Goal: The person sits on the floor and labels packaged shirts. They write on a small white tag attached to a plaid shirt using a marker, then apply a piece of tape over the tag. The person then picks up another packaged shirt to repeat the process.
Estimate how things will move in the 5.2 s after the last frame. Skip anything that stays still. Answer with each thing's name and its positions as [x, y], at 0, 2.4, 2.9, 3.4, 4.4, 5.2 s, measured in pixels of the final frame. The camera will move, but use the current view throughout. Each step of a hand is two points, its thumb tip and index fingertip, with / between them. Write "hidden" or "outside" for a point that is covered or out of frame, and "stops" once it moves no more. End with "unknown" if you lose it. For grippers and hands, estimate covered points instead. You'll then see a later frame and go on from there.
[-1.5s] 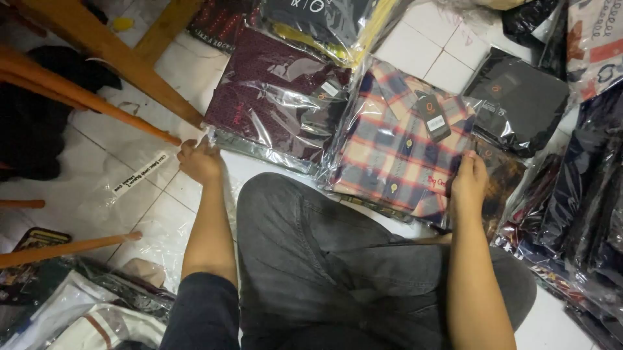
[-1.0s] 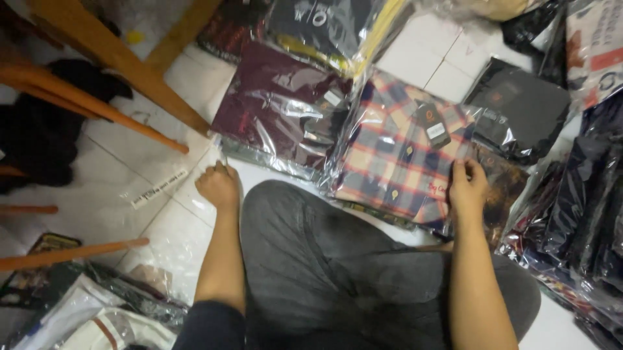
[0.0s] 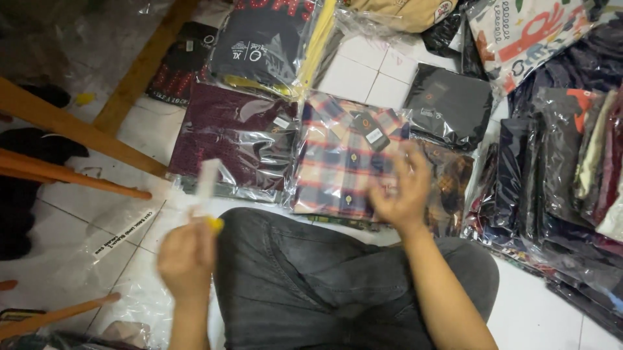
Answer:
white marker with black cap: [204, 190] [363, 181] [356, 186] [360, 183] [398, 169] [393, 168]
small white tag with yellow back: [214, 225] [344, 194] [338, 199] [345, 196] [387, 180] [363, 177]
right hand: [373, 179]/[394, 148] [359, 192]/[344, 183] [353, 196]/[337, 187] [359, 194]/[344, 186] [389, 183]/[383, 181] [373, 182]/[376, 172]

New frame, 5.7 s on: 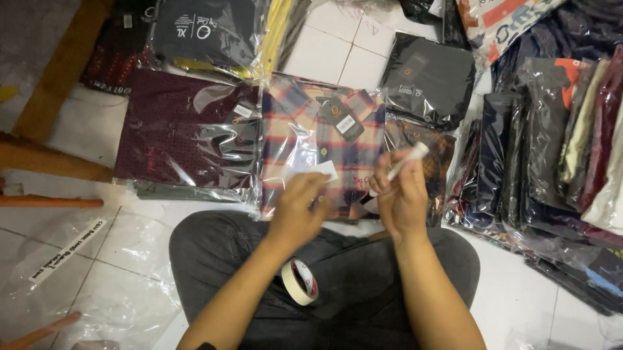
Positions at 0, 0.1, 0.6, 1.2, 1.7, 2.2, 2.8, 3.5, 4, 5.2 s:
white marker with black cap: [401, 167] [403, 188] [397, 231] [418, 177] [349, 207] [361, 205] [480, 176] [473, 178] [450, 176] [358, 174]
small white tag with yellow back: [324, 172] [320, 176] [320, 176] hidden hidden hidden hidden hidden [322, 181] [312, 184]
left hand: [328, 196]/[332, 179] [352, 216]/[351, 191] [351, 220]/[347, 236] [310, 202]/[307, 191] [335, 207]/[335, 197] [349, 210]/[348, 197] [389, 127]/[386, 126] [390, 111]/[393, 118] [308, 184]/[306, 189] [306, 195]/[299, 176]
right hand: [413, 159]/[396, 155] [419, 167]/[401, 198] [388, 230]/[395, 244] [398, 177]/[396, 176] [334, 213]/[340, 202] [352, 213]/[357, 202] [500, 162]/[455, 161] [493, 155]/[459, 153] [476, 160]/[415, 167] [320, 181]/[326, 181]

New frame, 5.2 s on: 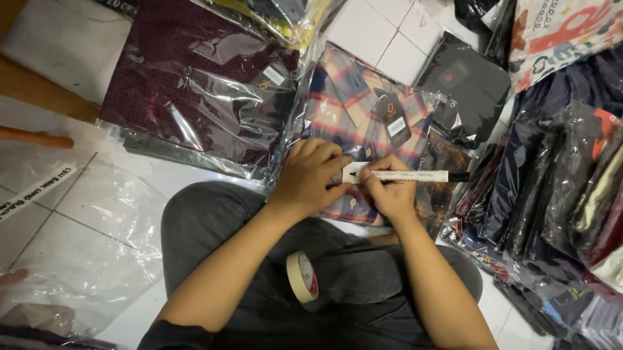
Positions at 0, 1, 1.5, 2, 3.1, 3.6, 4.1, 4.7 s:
white marker with black cap: [411, 176] [408, 175] [405, 177] [415, 177] [412, 177] [414, 175] [410, 175] [428, 179]
right hand: [364, 171]/[369, 173] [359, 170]/[366, 171] [356, 176]/[364, 177] [366, 172]/[374, 176] [362, 175]/[371, 179] [366, 170]/[372, 173] [364, 171]/[371, 174] [381, 171]/[388, 175]

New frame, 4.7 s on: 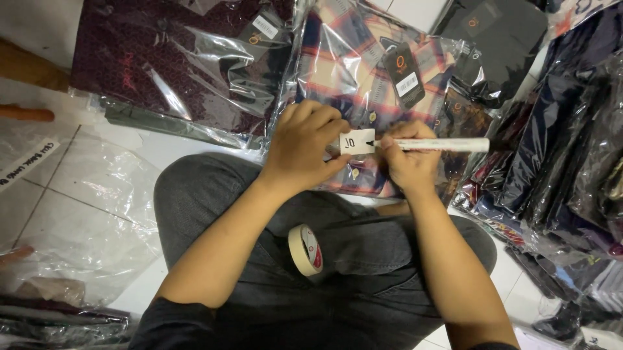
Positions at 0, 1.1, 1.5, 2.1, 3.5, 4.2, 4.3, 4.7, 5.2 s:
white marker with black cap: [438, 145] [419, 144] [418, 144] [419, 147] [440, 141] [423, 141] stops
left hand: [345, 157]/[347, 132] [354, 160]/[354, 138] [350, 159]/[353, 139] [355, 160]/[352, 142] [355, 156]/[361, 133] stops
right hand: [384, 136]/[392, 140] [365, 142]/[373, 143] [363, 146]/[375, 147] [363, 147]/[375, 148] [388, 141]/[393, 137] [369, 144]/[375, 139] stops

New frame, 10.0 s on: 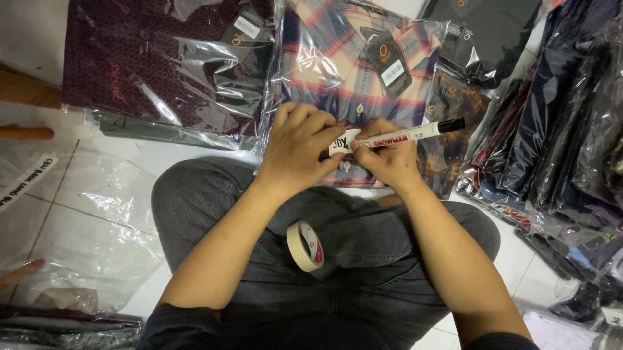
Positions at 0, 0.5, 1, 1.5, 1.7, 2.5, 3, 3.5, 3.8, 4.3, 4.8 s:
white marker with black cap: [405, 135] [408, 133] [409, 132] [407, 132] [407, 132] [410, 129] [407, 132] [406, 132] [415, 130] [417, 131] [408, 131]

